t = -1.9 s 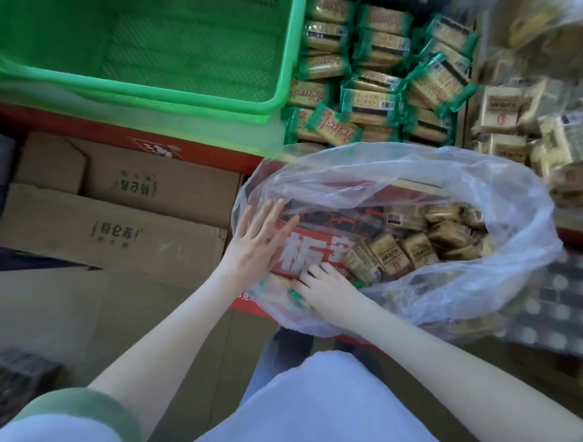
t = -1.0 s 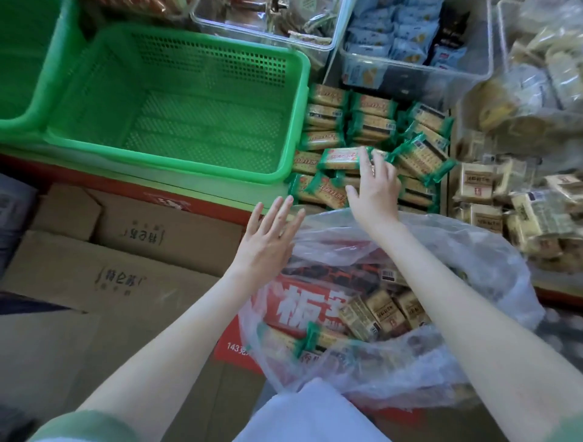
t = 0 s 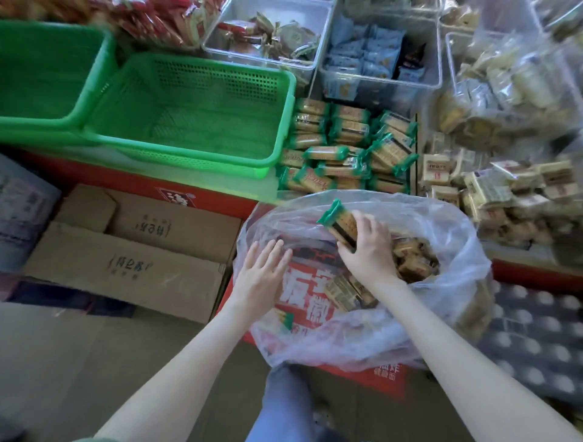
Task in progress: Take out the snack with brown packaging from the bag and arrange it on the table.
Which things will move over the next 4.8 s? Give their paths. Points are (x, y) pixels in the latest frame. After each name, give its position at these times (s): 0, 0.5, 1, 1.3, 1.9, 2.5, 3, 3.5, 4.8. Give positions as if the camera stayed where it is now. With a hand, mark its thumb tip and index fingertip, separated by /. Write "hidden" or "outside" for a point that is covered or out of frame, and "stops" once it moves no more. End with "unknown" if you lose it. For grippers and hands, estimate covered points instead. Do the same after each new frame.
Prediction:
translucent plastic bag: (364, 281) (364, 281) (370, 274) (368, 278) (368, 273) (355, 267) stops
green-edged cracker packet: (342, 224) (339, 148) (347, 143) stops
green-edged cracker packet: (276, 320) (276, 320) (276, 320) (265, 312) (291, 291) (355, 146) (364, 150) stops
brown snack packet: (342, 293) (342, 293) (342, 293) (342, 293) (342, 293) (342, 293) (333, 285) (312, 258) (431, 153)
brown snack packet: (363, 290) (363, 290) (363, 290) (363, 290) (363, 290) (363, 290) (363, 290) (363, 290) (363, 275)
left hand: (267, 284)/(280, 252) (260, 195)/(264, 158) (263, 293)/(276, 272) (239, 345)/(250, 313) (258, 285)/(259, 280) (271, 179)/(280, 154) (261, 185)/(272, 166) (264, 192)/(272, 176) (263, 202)/(273, 174)
right hand: (339, 242)/(354, 211) (335, 162)/(342, 140) (285, 315)/(287, 291) (266, 322)/(270, 290) (293, 290)/(292, 280) (371, 137)/(369, 139) (326, 281)/(339, 263) (311, 265)/(312, 237) (358, 279)/(358, 248)

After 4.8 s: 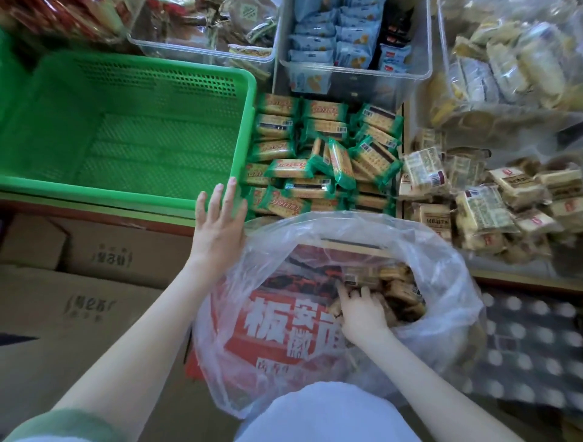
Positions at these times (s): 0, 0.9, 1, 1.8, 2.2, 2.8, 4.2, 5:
brown snack packet: (344, 308) (414, 152) (444, 138) (453, 151) stops
brown snack packet: hidden hidden hidden hidden (402, 284) (479, 231) (532, 169) (532, 169)
brown snack packet: (361, 276) (361, 276) (361, 276) (361, 276) (361, 276) hidden (346, 268) (540, 156)
left hand: (225, 237)/(234, 203) (253, 211)/(253, 188) (260, 209)/(258, 186) (263, 232)/(266, 213) (314, 285)/(330, 255) (391, 247)/(410, 222) (276, 264)/(304, 235) (409, 190)/(421, 160)
right hand: (340, 313)/(338, 276) (402, 173)/(426, 141) (424, 158)/(460, 129) (360, 288)/(360, 273) (409, 314)/(405, 268) (498, 229)/(510, 209) (347, 293)/(345, 254) (516, 140)/(548, 107)

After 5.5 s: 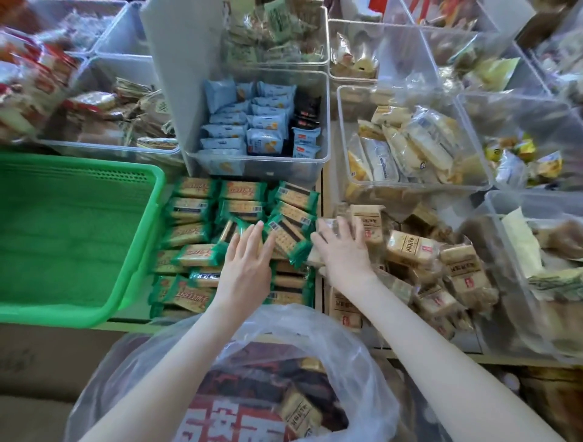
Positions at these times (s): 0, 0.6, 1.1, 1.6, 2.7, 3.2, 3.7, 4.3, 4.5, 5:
brown snack packet: (367, 224) (351, 215) stops
brown snack packet: (300, 413) (300, 413) (290, 410) (279, 388) (421, 251) (421, 251) hidden hidden hidden hidden
brown snack packet: hidden hidden hidden hidden (261, 410) (269, 380) (432, 249) (440, 251) stops
brown snack packet: hidden hidden hidden hidden hidden hidden hidden (334, 364) (333, 358) (325, 351)
left hand: (255, 270)/(266, 235) (256, 273)/(268, 239) (230, 385)/(239, 348) (210, 401)/(229, 358) (227, 384)/(248, 336) (217, 395)/(235, 348) (253, 354)/(267, 320) (213, 377)/(244, 343) (207, 377)/(238, 343) (248, 358)/(266, 322)
right hand: (322, 260)/(313, 226) (351, 232)/(361, 198) (297, 427)/(303, 385) (280, 420)/(296, 377) (272, 415)/(252, 382) (267, 400)/(274, 358) (421, 266)/(451, 235) (327, 395)/(296, 360) (339, 388)/(297, 361) (335, 365)/(317, 333)

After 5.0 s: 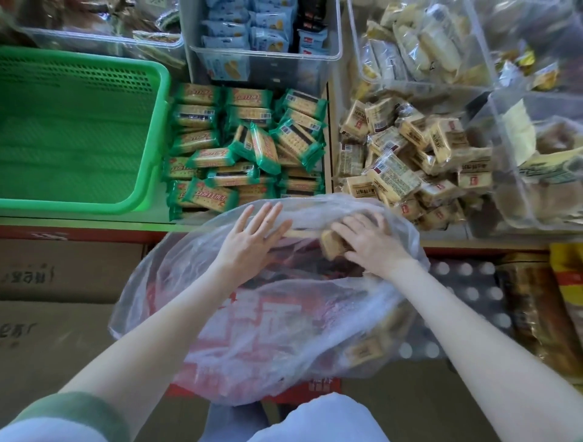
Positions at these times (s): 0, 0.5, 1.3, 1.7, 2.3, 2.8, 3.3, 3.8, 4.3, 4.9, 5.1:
translucent plastic bag: (271, 299) (271, 299) (278, 288) (277, 278) (261, 277) (265, 289) (264, 296) stops
brown snack packet: (337, 242) (447, 115) (413, 156) stops
brown snack packet: hidden hidden hidden hidden hidden (339, 312) (327, 308) (392, 206) (469, 130) (446, 136) (446, 136)
brown snack packet: hidden hidden hidden hidden hidden (287, 298) (287, 298) (287, 298) (287, 298) (287, 298) (273, 293)
left hand: (268, 251)/(284, 217) (269, 244)/(297, 205) (305, 378)/(300, 333) (282, 380)/(300, 340) (218, 334)/(233, 300) (269, 370)/(296, 337) (278, 321)/(282, 286) (337, 253)/(344, 211) (349, 230)/(342, 201) (276, 261)/(280, 234) (254, 284)/(259, 248)
right hand: (347, 250)/(330, 225) (434, 131)/(462, 108) (335, 351)/(346, 311) (343, 360)/(345, 328) (267, 374)/(275, 322) (334, 366)/(346, 336) (331, 318)/(331, 273) (380, 225)/(395, 193) (463, 137)/(474, 110) (343, 219)/(334, 194) (290, 307)/(269, 278)

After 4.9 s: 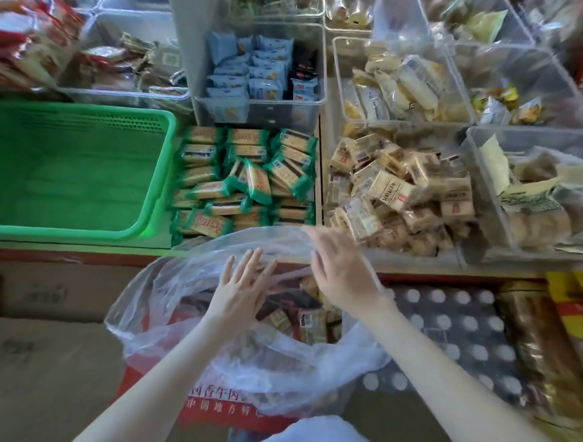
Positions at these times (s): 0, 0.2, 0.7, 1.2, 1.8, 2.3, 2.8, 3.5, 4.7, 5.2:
translucent plastic bag: (251, 321) (251, 321) (251, 321) (251, 321) (251, 321) (259, 314) (255, 315) (272, 330) (249, 336) (233, 315)
brown snack packet: (276, 322) (264, 318) (270, 319) (417, 168) (423, 167) hidden hidden hidden hidden hidden
brown snack packet: hidden hidden hidden hidden (240, 348) (222, 349) (213, 353) (430, 172) (419, 167) (419, 167)
brown snack packet: hidden hidden hidden hidden hidden hidden hidden hidden (300, 371) (232, 357)
left hand: (264, 286)/(269, 260) (243, 308)/(249, 273) (240, 332)/(243, 291) (314, 264)/(318, 232) (229, 295)/(241, 264) (189, 395)/(191, 339) (190, 380)/(201, 343) (361, 229)/(364, 190) outside/(276, 391) (198, 399)/(210, 356)
right hand: (319, 246)/(310, 223) (278, 332)/(258, 302) (291, 327)/(275, 310) (435, 180)/(427, 156) (303, 270)/(284, 245) (220, 353)/(237, 314) (224, 362)/(212, 331) (419, 183)/(443, 159) (299, 416)/(306, 348) (235, 354)/(246, 327)

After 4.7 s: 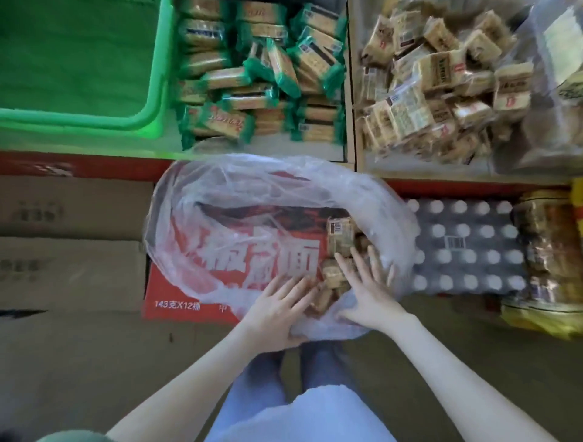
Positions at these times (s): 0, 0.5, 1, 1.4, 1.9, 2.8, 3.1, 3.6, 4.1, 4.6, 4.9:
translucent plastic bag: (282, 242) (263, 221) (268, 224) (273, 237) (273, 237) (273, 237) (273, 237) (273, 237) (273, 237) (277, 237) (283, 237)
brown snack packet: (333, 273) (267, 262) (269, 266) (437, 183) (505, 47) (512, 47) (512, 47) hidden hidden hidden hidden
brown snack packet: hidden hidden hidden hidden hidden (302, 241) (323, 176) (505, 33) (515, 15) (498, 16) hidden
brown snack packet: (321, 299) (321, 299) (321, 299) (321, 299) (321, 299) (321, 299) (321, 299) (321, 299) (321, 299) (261, 278) (249, 293)
left hand: (302, 340)/(308, 293) (229, 304)/(238, 265) (252, 308)/(251, 258) (351, 197)/(352, 161) (450, 124)/(435, 81) (255, 264)/(258, 222) (282, 204)/(289, 167) (363, 158)/(361, 140) (323, 175)/(312, 157) (244, 259)/(243, 221) (215, 289)/(232, 240)
right hand: (333, 312)/(340, 252) (271, 258)/(278, 233) (268, 282)/(263, 245) (428, 178)/(440, 155) (492, 67)/(522, 31) (312, 265)/(293, 239) (332, 187)/(328, 158) (517, 62)/(510, 21) (462, 60)/(467, 13) (286, 279)/(257, 248) (264, 285)/(231, 264)

